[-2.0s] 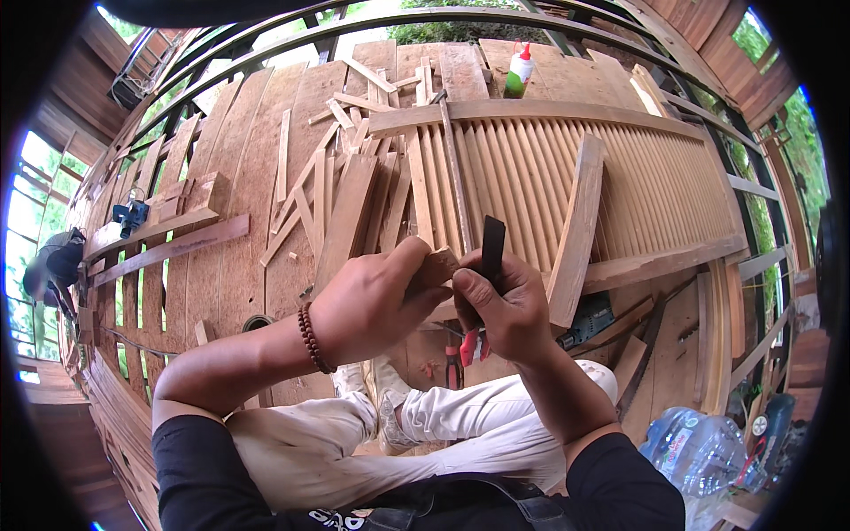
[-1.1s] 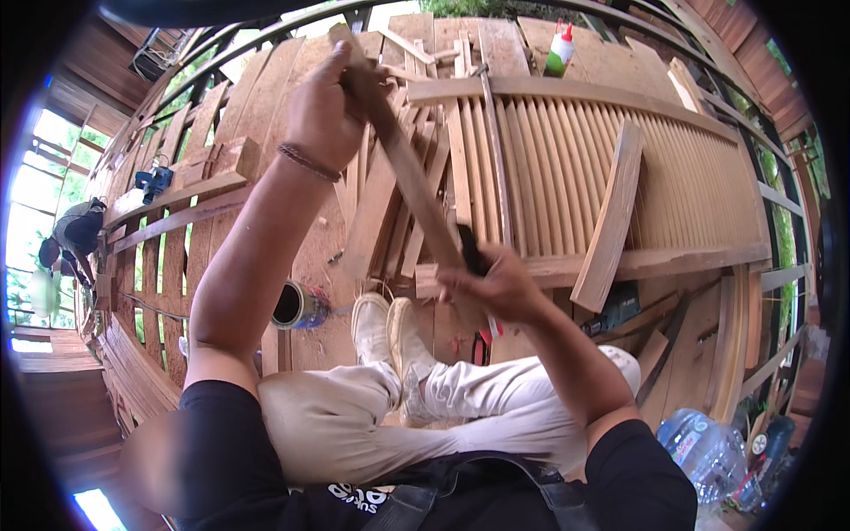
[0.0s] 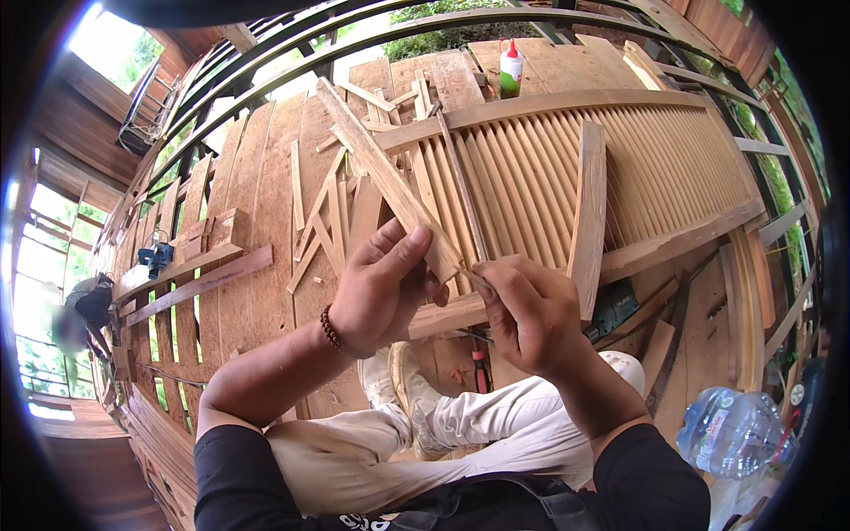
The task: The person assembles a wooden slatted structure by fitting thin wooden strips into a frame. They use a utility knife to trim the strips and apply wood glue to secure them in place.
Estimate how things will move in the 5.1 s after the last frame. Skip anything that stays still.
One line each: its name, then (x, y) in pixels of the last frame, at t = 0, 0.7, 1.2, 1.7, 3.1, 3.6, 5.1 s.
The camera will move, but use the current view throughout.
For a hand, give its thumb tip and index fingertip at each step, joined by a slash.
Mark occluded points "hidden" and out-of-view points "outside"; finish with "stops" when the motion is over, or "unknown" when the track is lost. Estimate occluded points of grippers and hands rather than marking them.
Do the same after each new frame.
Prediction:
thin wooden slat: (385, 175) (397, 184) (399, 180) (423, 190) (426, 194) (454, 185) (403, 187)
red utility knife: (489, 292) (486, 306) (481, 311) (513, 297) (490, 305) (478, 316) (488, 311)
left hand: (411, 227)/(431, 228) (413, 238)/(437, 239) (423, 252)/(449, 248) (427, 242)/(456, 247) (428, 239)/(441, 255) (441, 254)/(443, 271) (419, 237)/(443, 241)
right hand: (481, 292)/(483, 276) (481, 309)/(475, 266) (480, 322)/(472, 275) (485, 297)/(475, 288) (466, 309)/(468, 304) (466, 314)/(469, 314) (486, 308)/(471, 259)

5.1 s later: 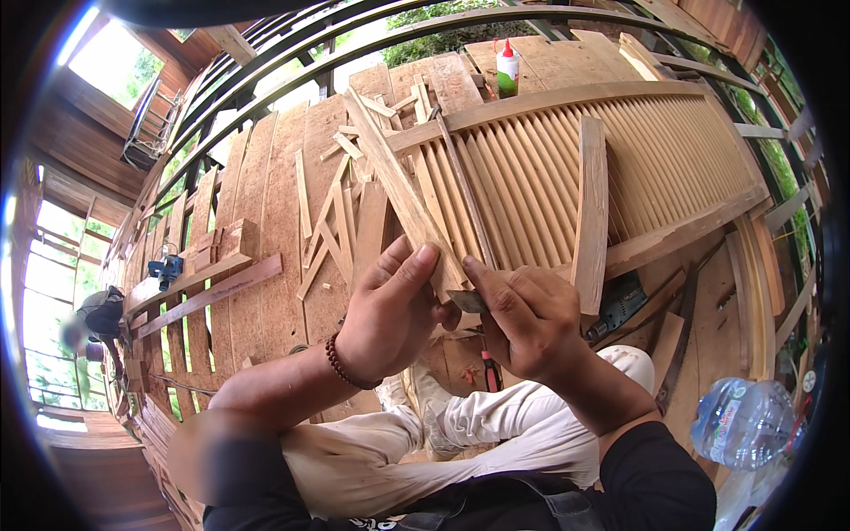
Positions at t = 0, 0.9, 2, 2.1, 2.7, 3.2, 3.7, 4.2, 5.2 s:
thin wooden slat: (400, 190) (389, 194) (393, 196) (395, 196) (418, 198) (430, 196) (398, 171) (469, 226) (524, 207)
red utility knife: (489, 308) (486, 300) (497, 293) (494, 296) (489, 304) (491, 307) (512, 272) (543, 257) hidden
left hand: (417, 238)/(441, 241) (420, 248)/(435, 250) (424, 245)/(433, 255) (426, 246)/(436, 255) (423, 243)/(440, 257) (431, 252)/(442, 267) (423, 240)/(426, 254) (451, 293)/(448, 305) (621, 294)/(660, 272)
right hand: (487, 305)/(469, 257) (490, 305)/(473, 261) (468, 293)/(461, 288) (472, 282)/(462, 286) (481, 283)/(461, 297) (470, 306)/(463, 310) (500, 248)/(490, 259) (537, 224)/(543, 211) (540, 229)/(546, 212)

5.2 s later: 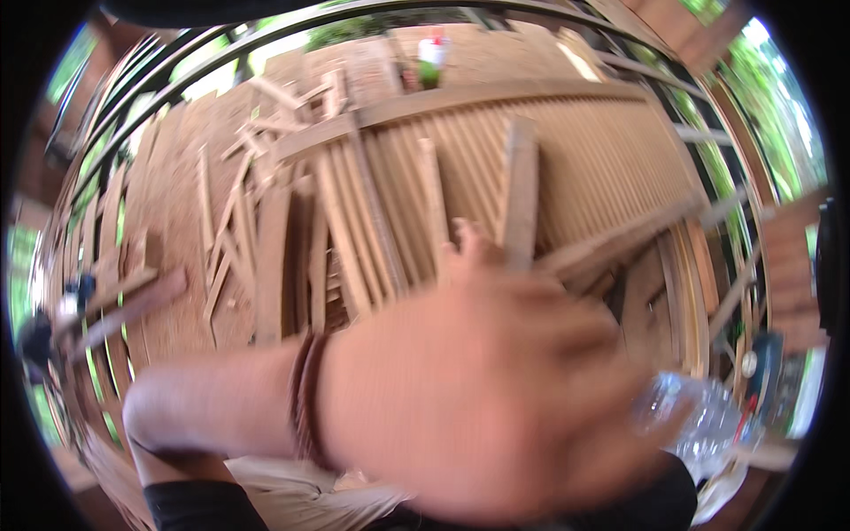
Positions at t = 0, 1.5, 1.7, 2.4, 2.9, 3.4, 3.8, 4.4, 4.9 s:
thin wooden slat: (436, 206) (436, 206) (436, 206) (420, 239) (420, 185) (348, 371) (334, 339) (338, 356) (356, 381)
green and white glue bottle with red nozzle: (432, 61) (436, 51) (458, 30) (578, 229) (616, 227) (634, 269) (672, 254) (537, 248) (599, 272)
left hand: (549, 385)/(601, 366) (233, 368)/(233, 361) (220, 357)/(222, 351) (415, 221)/(388, 223) (381, 242)/(367, 233) (318, 387)/(295, 373) (327, 361)/(320, 344) (324, 371)/(320, 369) (323, 396)/(313, 403)
right hand: (448, 242)/(455, 222) (467, 57)/(469, 47) (478, 56)/(479, 54) (586, 225)/(572, 205) (610, 218)/(616, 203) (616, 282)/(644, 247) (578, 244)/(601, 204) (533, 247)/(565, 195) (589, 292)/(621, 208)

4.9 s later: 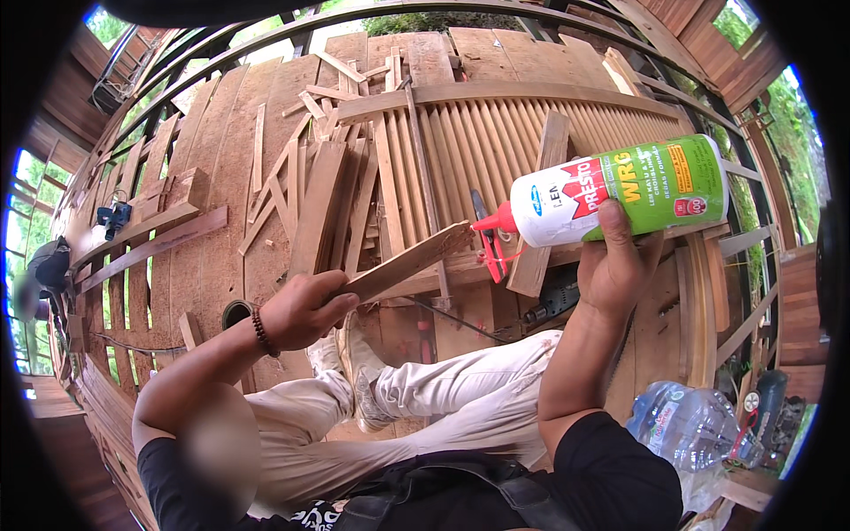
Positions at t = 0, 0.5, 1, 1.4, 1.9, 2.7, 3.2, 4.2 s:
thin wooden slat: (396, 269) (397, 269) (396, 272) (392, 270) (392, 258) (363, 282) (366, 277) (301, 221)
green and white glue bottle with red nozzle: (611, 191) (609, 191) (609, 193) (614, 194) (619, 196) (626, 202) (628, 204) (553, 243)
left hand: (353, 298)/(340, 308) (353, 299)/(338, 310) (355, 301)/(338, 313) (352, 299)/(336, 313) (355, 296)/(340, 304) (338, 278)/(363, 330) (338, 274)/(363, 329) (257, 139)/(270, 147)
right hand: (603, 207)/(631, 158) (604, 200)/(627, 161) (601, 202)/(631, 159) (603, 207)/(636, 163) (617, 208)/(644, 167) (628, 214)/(655, 167) (625, 215)/(656, 167) (590, 270)/(561, 183)

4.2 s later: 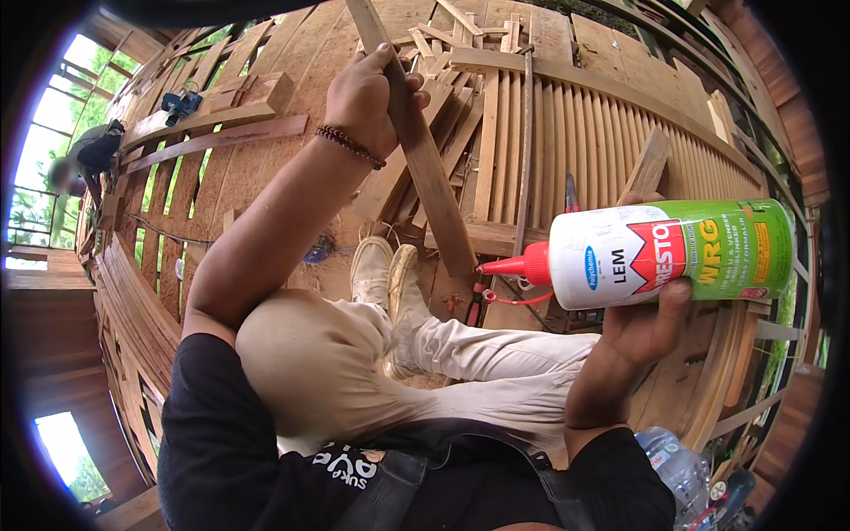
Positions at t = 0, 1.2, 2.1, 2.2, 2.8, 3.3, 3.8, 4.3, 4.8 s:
thin wooden slat: (416, 139) (390, 132) (389, 140) (389, 141) (508, 123) (553, 190) (552, 185) (560, 197) (561, 186)
green and white glue bottle with red nozzle: (661, 252) (651, 241) (628, 238) (633, 232) (754, 256) (752, 281) (754, 290) (747, 269) (741, 270)
left hand: (384, 45)/(395, 58) (349, 25)/(371, 52) (358, 23)/(381, 42) (366, 20)/(397, 37) (495, 132)/(512, 125) (542, 213)/(555, 208) (540, 210)/(551, 209) (545, 221)/(551, 223) (549, 215)/(558, 215)
right hand: (690, 290)/(680, 200) (688, 269)/(665, 194) (656, 262)/(643, 183) (653, 255)/(648, 189) (754, 279)/(769, 249) (732, 313)/(771, 285) (722, 305)/(774, 288) (728, 296)/(773, 274) (719, 292)/(767, 270)

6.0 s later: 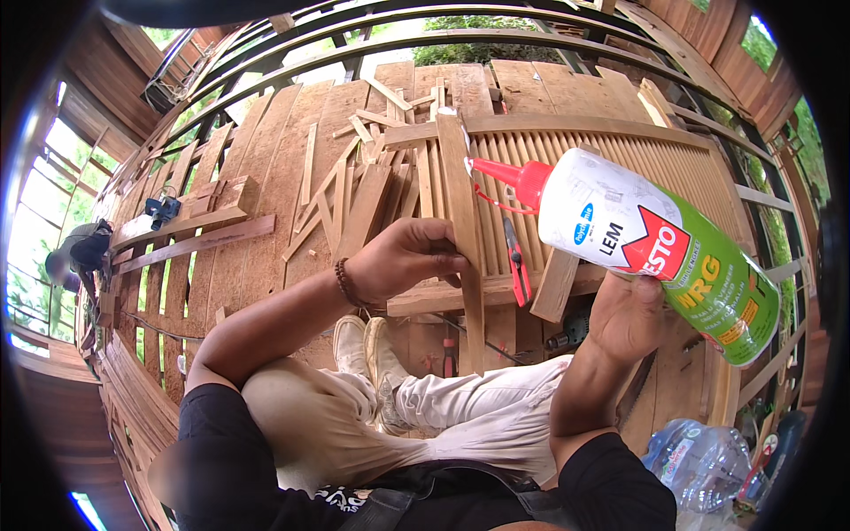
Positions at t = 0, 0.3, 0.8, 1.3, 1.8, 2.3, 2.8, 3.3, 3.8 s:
thin wooden slat: (465, 232) (450, 219) (440, 206) (426, 191) (401, 173) (373, 158) (352, 147) (328, 147) (314, 148)
green and white glue bottle with red nozzle: (651, 242) (644, 247) (637, 253) (634, 259) (628, 264) (626, 268) (626, 276) stops
left hand: (460, 263)/(474, 257) (449, 246)/(462, 240) (438, 237)/(456, 225) (423, 223)/(443, 211) (401, 201)/(421, 187) (365, 175)/(385, 157) (329, 161)/(353, 139) (293, 150)/(312, 123) (267, 146)/(283, 118)
right hand: (645, 282)/(676, 227) (614, 282)/(681, 232) (604, 289)/(678, 233) (602, 293)/(674, 236) (585, 300)/(670, 242) (582, 302)/(668, 248) (574, 319)/(665, 262) (581, 320)/(665, 257) (645, 326)/(670, 262)

